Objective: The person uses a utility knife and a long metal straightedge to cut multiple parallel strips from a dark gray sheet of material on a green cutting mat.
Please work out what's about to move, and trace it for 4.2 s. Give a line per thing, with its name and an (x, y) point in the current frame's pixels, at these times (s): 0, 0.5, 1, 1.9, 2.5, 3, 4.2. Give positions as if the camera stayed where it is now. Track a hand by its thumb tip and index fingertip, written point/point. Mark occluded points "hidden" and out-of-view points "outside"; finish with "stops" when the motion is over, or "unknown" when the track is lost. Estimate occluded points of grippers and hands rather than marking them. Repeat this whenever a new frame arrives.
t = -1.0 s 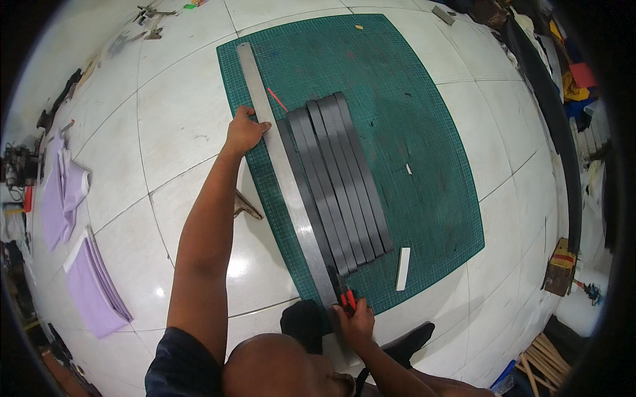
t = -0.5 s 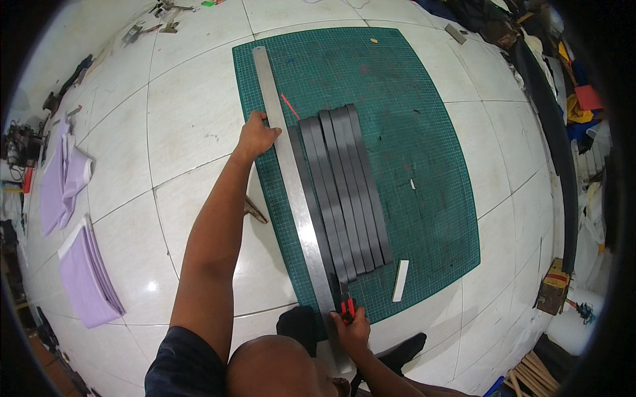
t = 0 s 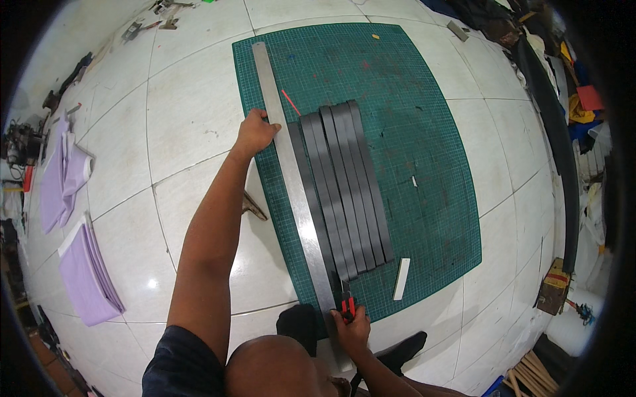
left hand: (277, 127)/(262, 116) (278, 127)/(263, 116) (278, 125)/(266, 117) (275, 126)/(266, 118) (272, 127)/(262, 118) (273, 124)/(260, 111) (297, 206)/(284, 145)

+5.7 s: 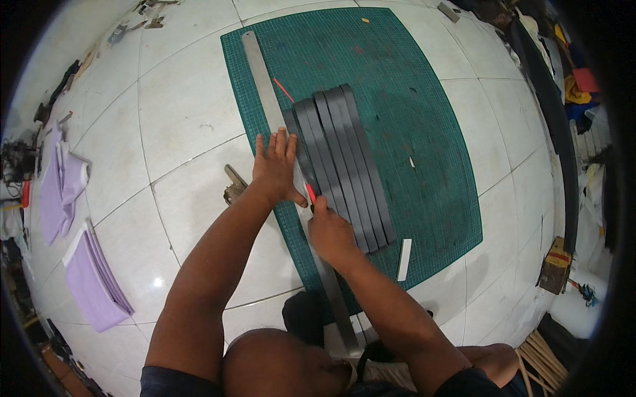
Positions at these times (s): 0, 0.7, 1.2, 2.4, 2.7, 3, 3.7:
red utility knife: (311, 195) (350, 303) (323, 201) (351, 303) (338, 243) (312, 193) (334, 264)
right hand: (313, 219)/(320, 209) (353, 322)/(360, 314) (323, 228)/(333, 218) (352, 324)/(361, 315) (340, 270)/(348, 258) (313, 218)/(321, 209) (337, 289)/(344, 277)

